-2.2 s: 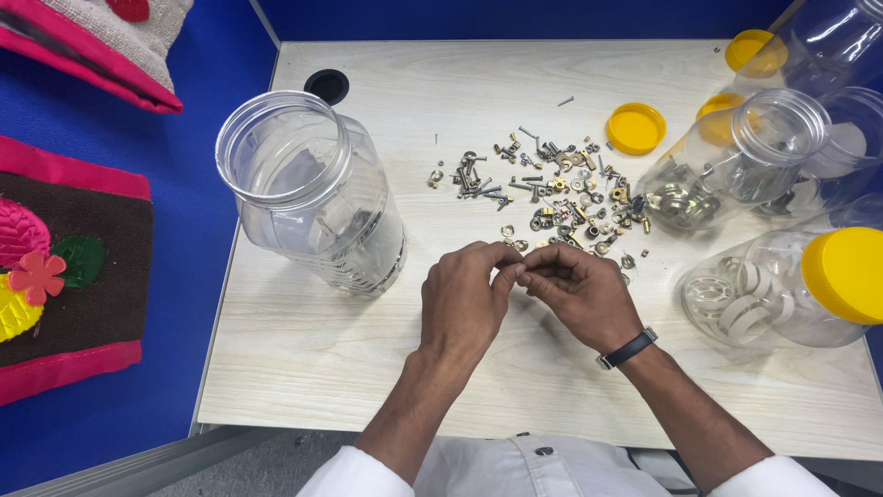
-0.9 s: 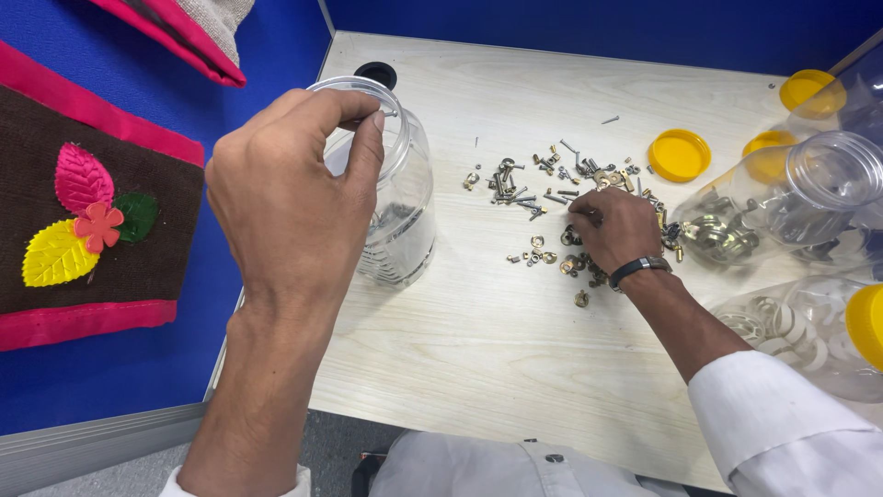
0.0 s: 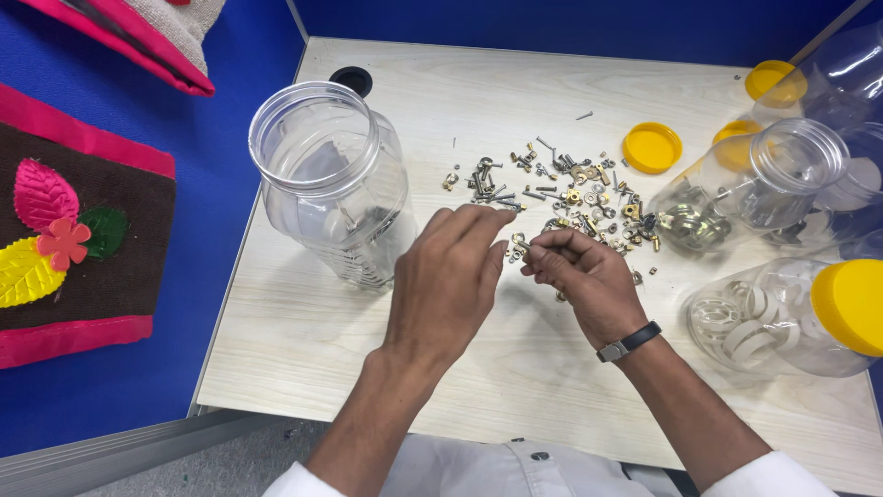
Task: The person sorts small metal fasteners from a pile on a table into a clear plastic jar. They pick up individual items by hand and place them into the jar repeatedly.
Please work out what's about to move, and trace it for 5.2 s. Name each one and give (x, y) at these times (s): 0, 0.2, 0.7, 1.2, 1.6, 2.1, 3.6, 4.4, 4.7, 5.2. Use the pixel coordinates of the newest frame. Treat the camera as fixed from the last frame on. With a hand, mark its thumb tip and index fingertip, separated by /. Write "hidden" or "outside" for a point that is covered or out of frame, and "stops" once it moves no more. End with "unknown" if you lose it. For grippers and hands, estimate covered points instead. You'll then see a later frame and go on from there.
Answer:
silver bolt: (526, 247) (520, 257) (489, 226) (488, 201) (306, 116) hidden hidden hidden hidden hidden
long silver screw: hidden hidden (531, 196) (529, 197) (542, 199) (560, 230) (495, 245) (489, 245) (479, 175) hidden
left hand: (503, 248)/(511, 217) (513, 263)/(524, 236) (477, 241)/(489, 219) (466, 221)/(476, 197) (314, 122)/(306, 103) (324, 127)/(307, 108) (494, 256)/(484, 250) (502, 250)/(490, 245) (485, 196)/(485, 158) (313, 124)/(306, 120)
right hand: (536, 253)/(532, 248) (531, 258)/(525, 254) (548, 218)/(550, 206) (541, 207)/(542, 198) (554, 209)/(557, 202) (572, 232)/(568, 227) (548, 193)/(554, 187) (570, 193)/(577, 192) (567, 227)/(564, 212) (555, 253)/(558, 252)

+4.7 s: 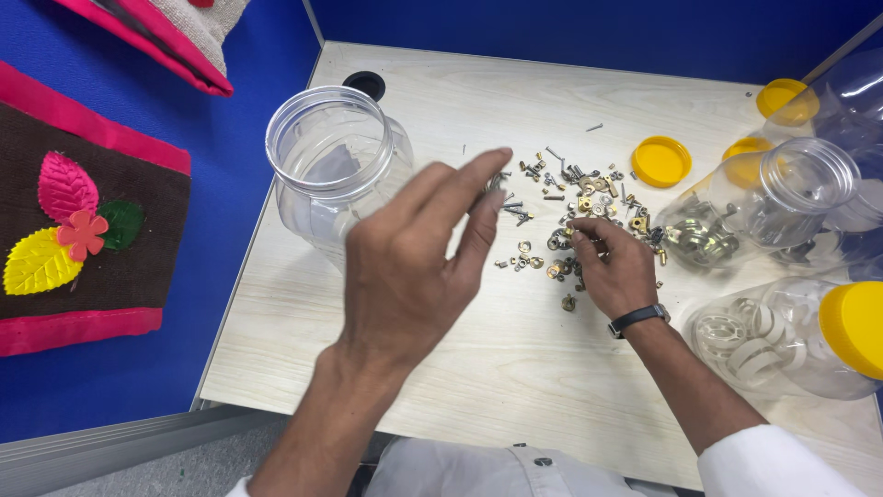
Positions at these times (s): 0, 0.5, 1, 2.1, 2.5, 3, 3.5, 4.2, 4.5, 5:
thin silver screw: hidden (558, 259) (535, 276) (485, 243) (370, 130) hidden hidden hidden hidden hidden
round-head steel screw: (553, 197) (553, 197) (553, 197) (553, 197) (553, 197) (552, 204) (564, 253) (526, 264) (516, 266) (496, 190)
left hand: (499, 203)/(501, 166) (333, 125)/(327, 122) (476, 232)/(462, 210) (471, 252)/(472, 247) (354, 151)/(346, 152) (321, 145)/(317, 126) (467, 203)/(470, 183) (517, 270)/(511, 264) (510, 268)/(504, 271) (479, 200)/(478, 183)
right hand: (575, 237)/(574, 223) (563, 263)/(566, 262) (550, 277)/(546, 275) (562, 209)/(564, 199) (557, 207)/(566, 198) (559, 212)/(562, 209) (567, 256)/(562, 247) (536, 259)/(529, 258) (530, 215)/(531, 207) (526, 215)/(536, 213)

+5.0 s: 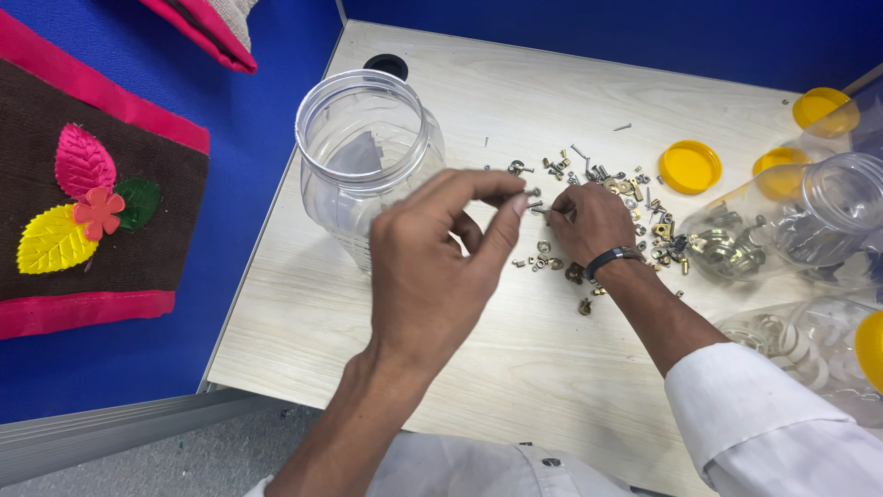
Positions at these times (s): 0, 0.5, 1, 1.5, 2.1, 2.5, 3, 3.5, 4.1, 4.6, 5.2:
round-head steel screw: (531, 193) (388, 118) hidden hidden hidden hidden hidden hidden hidden hidden hidden
silver machine screw: (541, 210) (575, 220) (592, 244) (567, 280) (541, 257) (529, 251) (550, 254) (545, 154) hidden hidden hidden
long silver screw: hidden hidden hidden hidden hidden hidden (527, 207) (583, 235) (584, 249) (559, 260) (525, 275)
left hand: (521, 207)/(522, 189) (383, 119)/(373, 110) (421, 128)/(415, 134) (569, 290)/(554, 276) (538, 268)/(534, 258) (533, 261)/(532, 250) (548, 262)/(543, 249) (510, 146)/(502, 131) (397, 111)/(387, 116) (472, 167)/(465, 150) (531, 286)/(526, 270)
right hand: (549, 217)/(560, 215) (581, 227)/(589, 224) (598, 247)/(594, 238) (560, 254)/(553, 273) (552, 211)/(553, 200) (538, 204)/(544, 189) (539, 212)/(545, 205) (586, 241)/(582, 231) (587, 261)/(582, 261) (572, 264)/(567, 252) (537, 279)/(531, 273)

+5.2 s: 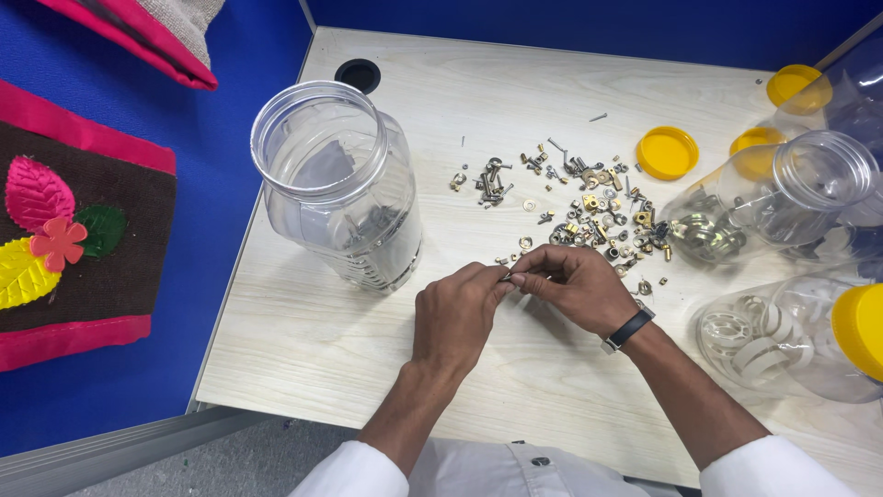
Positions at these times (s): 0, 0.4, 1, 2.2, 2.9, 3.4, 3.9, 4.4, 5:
thin silver screw: hidden hidden (507, 200) (561, 266) (530, 259) (507, 245) (496, 235) (512, 238) (383, 132)
left hand: (512, 288)/(506, 272) (502, 274)/(498, 263) (501, 285)/(499, 276) (341, 132)/(323, 111) (517, 273)/(502, 237) (503, 249)/(494, 245) (490, 241)/(479, 238) (505, 246)/(495, 239) (376, 148)/(366, 146)
right hand: (518, 280)/(513, 274) (532, 192)/(530, 182) (520, 198)/(519, 197) (564, 277)/(563, 264) (543, 265)/(537, 256) (519, 244)/(507, 242) (493, 213)/(470, 172) (545, 237)/(532, 216) (568, 235)/(562, 226)

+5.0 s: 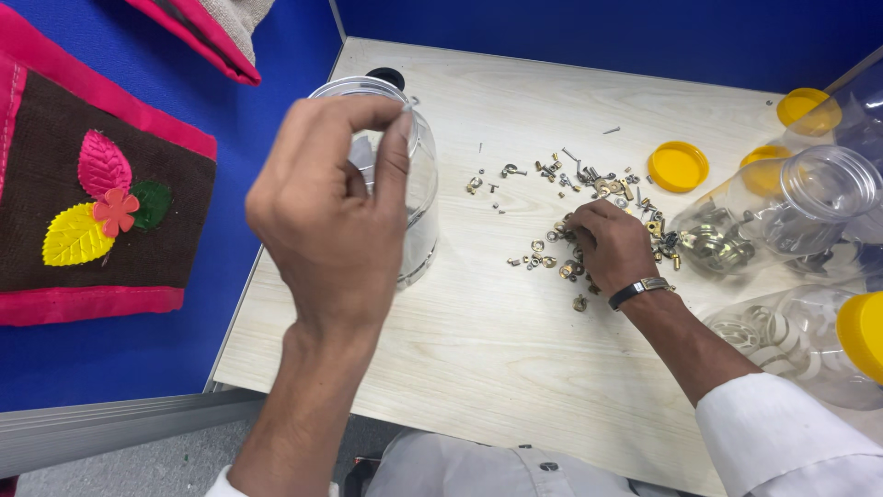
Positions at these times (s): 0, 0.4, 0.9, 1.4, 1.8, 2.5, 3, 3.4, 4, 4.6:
dark steel bolt: hidden (585, 231) (572, 257) (545, 262) (551, 214) (362, 66) hidden hidden hidden hidden
small metal fastener: hidden hidden hidden hidden hidden hidden hidden (563, 240) (574, 263) (562, 243)
left hand: (403, 119)/(394, 116) (362, 128)/(338, 114) (539, 233)/(531, 227) (557, 270)/(550, 257) (556, 225)/(553, 208) (369, 74)/(356, 62) (364, 124)/(352, 105) (462, 145)/(454, 130) (575, 274)/(591, 246) (564, 252)/(555, 242)
right hand: (576, 231)/(570, 222) (589, 236)/(588, 222) (580, 253)/(583, 244) (561, 256)/(557, 259) (573, 213)/(575, 192) (582, 217)/(577, 206) (585, 227)/(586, 219) (573, 243)/(575, 241) (580, 265)/(574, 247) (619, 230)/(622, 219)

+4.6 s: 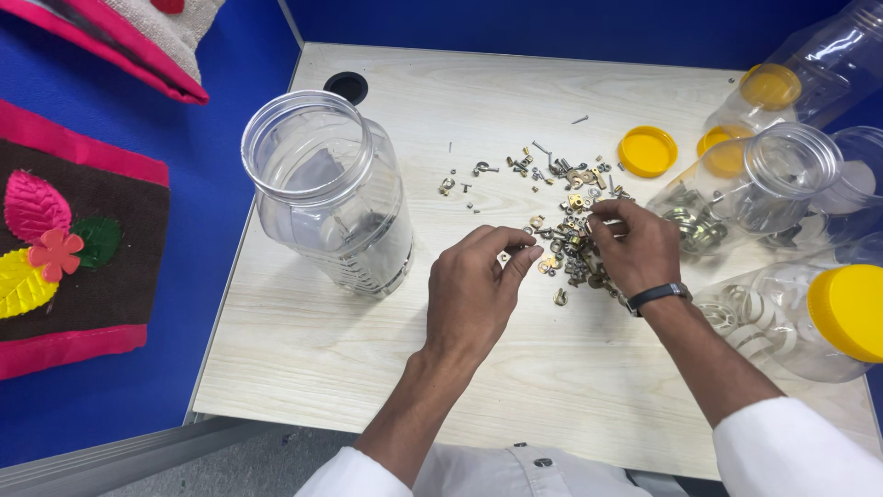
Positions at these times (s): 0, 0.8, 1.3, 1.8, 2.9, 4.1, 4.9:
small metal fastener: (537, 244) (333, 128) hidden hidden hidden hidden hidden
small dark screw: hidden hidden (548, 168) (562, 220) (505, 217) hidden hidden
tiny silver screw: hidden hidden hidden hidden hidden (562, 286) (525, 293)
left hand: (540, 253)/(531, 244) (335, 126)/(329, 121) (334, 129)/(329, 124) (472, 203)/(465, 179) (504, 230)/(498, 218) (461, 228)/(457, 209) (515, 295)/(513, 290)
right hand: (594, 223)/(596, 212) (565, 183)/(565, 177) (556, 183)/(558, 176) (570, 226)/(571, 220) (618, 294)/(615, 275) (570, 295)/(569, 288) (541, 303)/(532, 293)

